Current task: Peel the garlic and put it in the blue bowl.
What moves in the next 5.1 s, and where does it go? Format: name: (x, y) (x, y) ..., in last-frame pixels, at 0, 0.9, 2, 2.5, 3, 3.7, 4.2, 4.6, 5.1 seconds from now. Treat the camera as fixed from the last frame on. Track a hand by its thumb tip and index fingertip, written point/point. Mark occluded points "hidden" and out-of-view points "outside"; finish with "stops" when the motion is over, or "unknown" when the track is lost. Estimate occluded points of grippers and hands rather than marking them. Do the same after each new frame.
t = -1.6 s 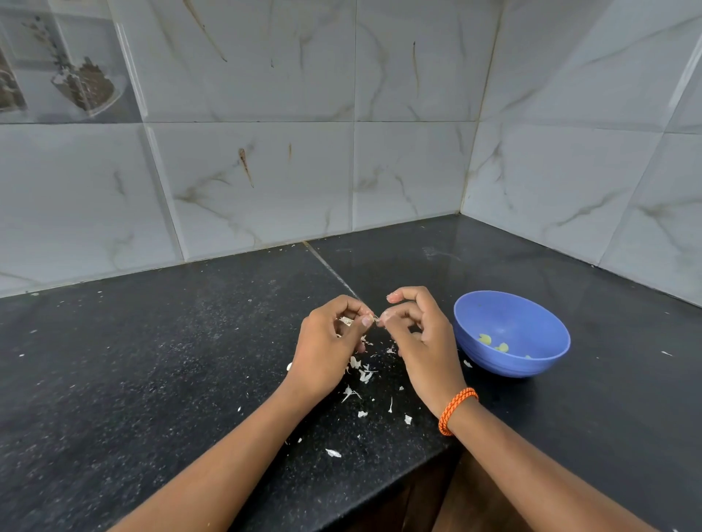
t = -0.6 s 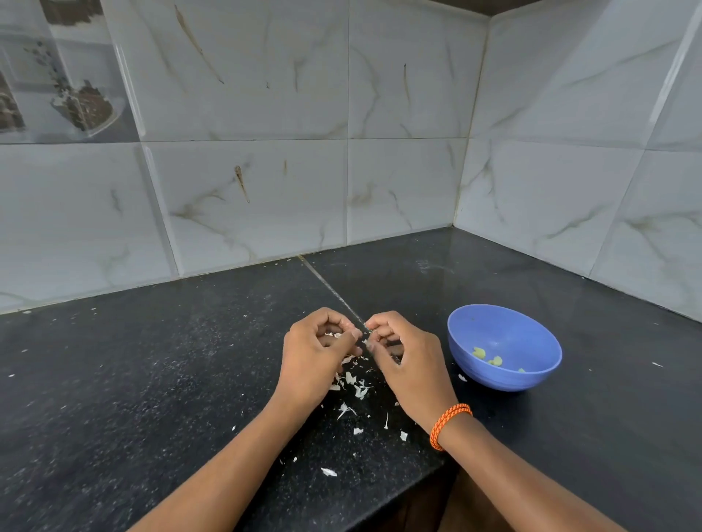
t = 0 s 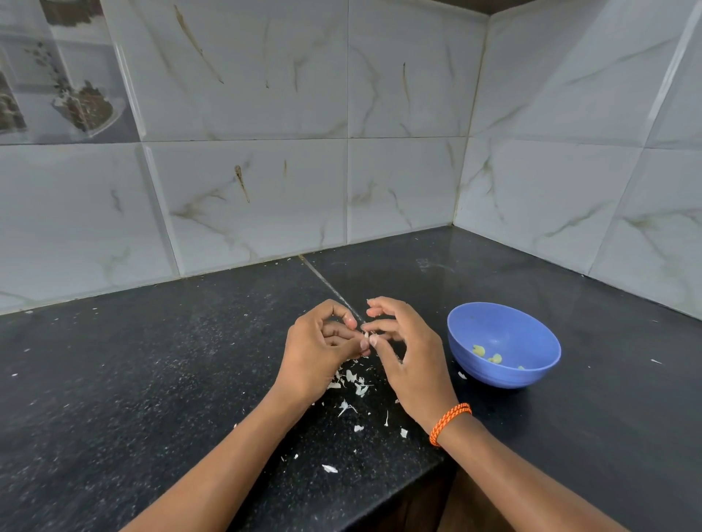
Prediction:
small garlic clove: (367, 339) (433, 302) hidden hidden hidden hidden hidden hidden hidden
left hand: (369, 341)/(352, 329) (342, 332)/(361, 323) (322, 364)/(329, 345) (326, 360)/(326, 360) (327, 340)/(327, 351) (330, 339)/(336, 334) (321, 341)/(326, 342) (326, 336)/(321, 346) (327, 330)/(343, 333)
right hand: (378, 336)/(371, 303) (437, 302)/(431, 277) (355, 335)/(337, 329) (350, 350)/(344, 354) (376, 333)/(372, 339) (361, 337)/(355, 341) (340, 358)/(337, 364) (342, 337)/(341, 346) (355, 345)/(354, 328)

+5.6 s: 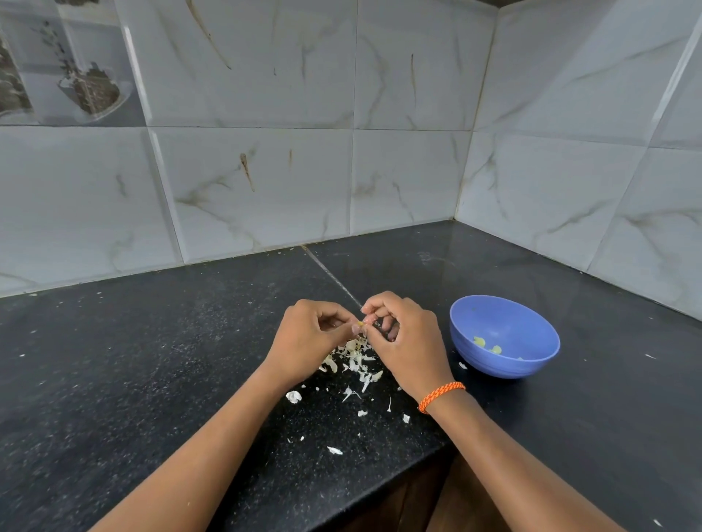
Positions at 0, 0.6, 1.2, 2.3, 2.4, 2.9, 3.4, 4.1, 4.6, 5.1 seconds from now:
small garlic clove: (361, 326) (365, 325) (365, 330) (371, 328) (370, 329) (367, 329) (400, 303) hidden hidden hidden
left hand: (358, 326)/(359, 331) (358, 326)/(359, 333) (362, 329)/(362, 334) (367, 330)/(367, 330) (368, 330)/(366, 330) (367, 325)/(362, 328) (354, 318)/(360, 321) (340, 319)/(348, 321) (342, 320)/(352, 324) (342, 323)/(350, 327)
right hand: (361, 327)/(365, 314) (368, 326)/(368, 308) (388, 326)/(378, 315) (375, 325)/(376, 301) (375, 327)/(378, 297) (369, 327)/(380, 292) (406, 299)/(403, 278) (492, 304)/(462, 300) (419, 355)/(417, 350) (423, 346)/(422, 347)

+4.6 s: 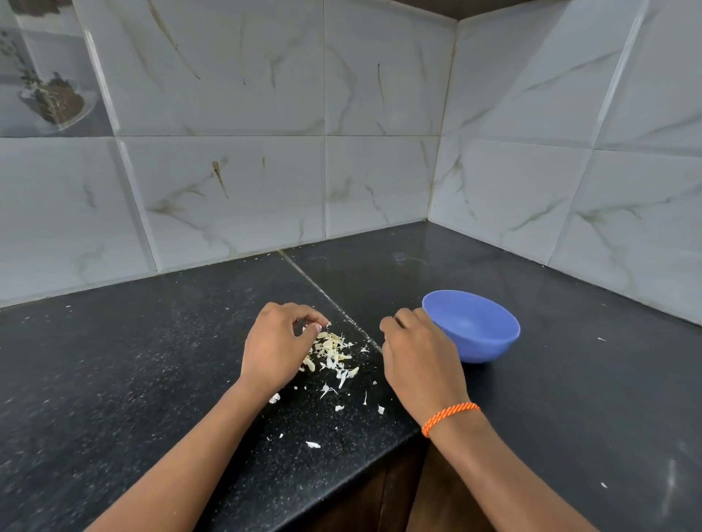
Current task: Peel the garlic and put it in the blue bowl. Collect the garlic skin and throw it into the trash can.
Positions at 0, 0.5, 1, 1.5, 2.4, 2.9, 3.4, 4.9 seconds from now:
large pile of garlic skins: (329, 352) (329, 352) (329, 352) (329, 352) (329, 352) (299, 311) (304, 324) (288, 357)
left hand: (318, 321)/(327, 323) (318, 324)/(326, 327) (316, 329)/(324, 333) (308, 315)/(316, 312) (280, 297)/(298, 296) (276, 326)/(286, 315) (256, 337)/(259, 337) (249, 335)/(256, 328)
right hand: (392, 349)/(390, 345) (396, 341)/(395, 342) (355, 346)/(358, 338) (374, 342)/(372, 325) (360, 309)/(347, 299) (296, 333)/(282, 329) (354, 325)/(347, 318) (298, 323)/(283, 322)

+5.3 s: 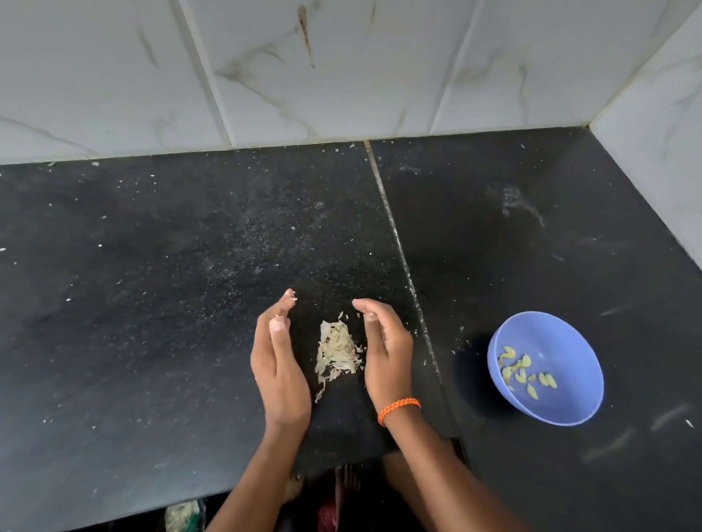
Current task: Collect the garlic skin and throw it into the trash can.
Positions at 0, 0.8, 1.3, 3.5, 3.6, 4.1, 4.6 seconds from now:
large pile of garlic skins: (337, 351) (338, 336) (339, 327) (178, 506) (175, 513) stops
left hand: (274, 320)/(291, 299) (257, 341)/(278, 331) (270, 347)/(284, 340) outside (165, 531)/outside unknown
right hand: (373, 316)/(357, 303) (314, 342)/(314, 342) (320, 308)/(330, 345) (139, 528)/outside outside (152, 521)/(158, 523) (159, 520)/(158, 525)

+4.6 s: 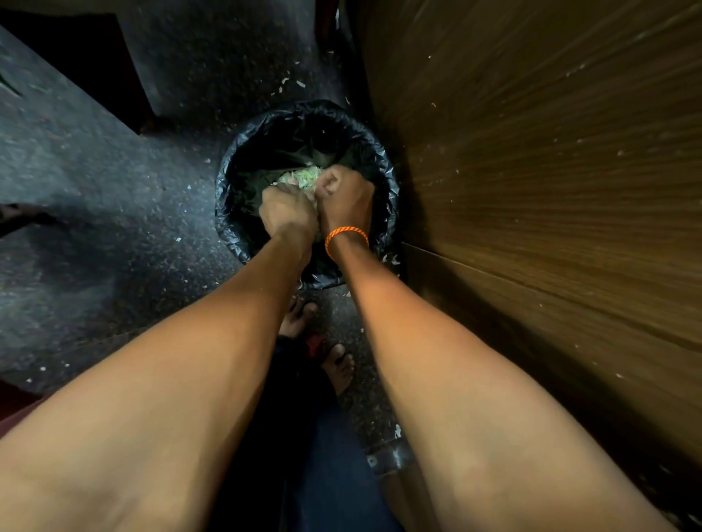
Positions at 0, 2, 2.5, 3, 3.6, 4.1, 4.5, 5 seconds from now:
left hand: (288, 187)/(298, 199) (332, 173)/(354, 161) unknown

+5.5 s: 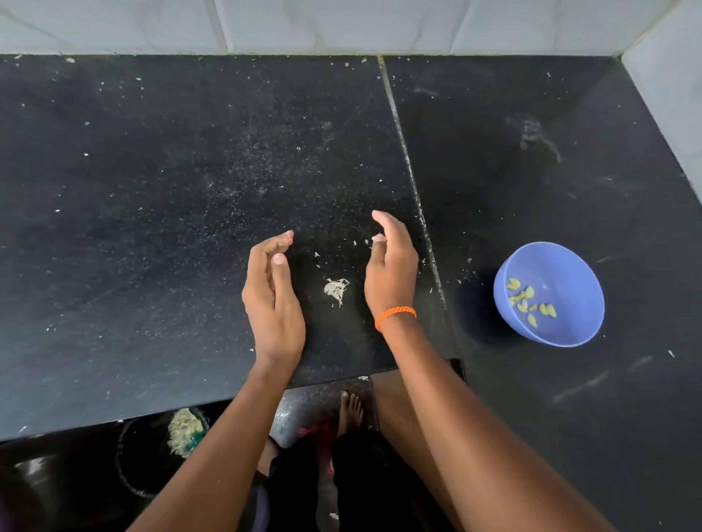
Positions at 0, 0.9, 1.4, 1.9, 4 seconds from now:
left hand: (275, 259)/(290, 244) (292, 271)/(304, 252) (289, 276)/(303, 255) (293, 272)/(308, 259) (164, 444)/(177, 430)
right hand: (386, 244)/(377, 217) (382, 300)/(355, 266) (354, 312)/(329, 277) (356, 336)/(342, 330) (174, 443)/(174, 446)

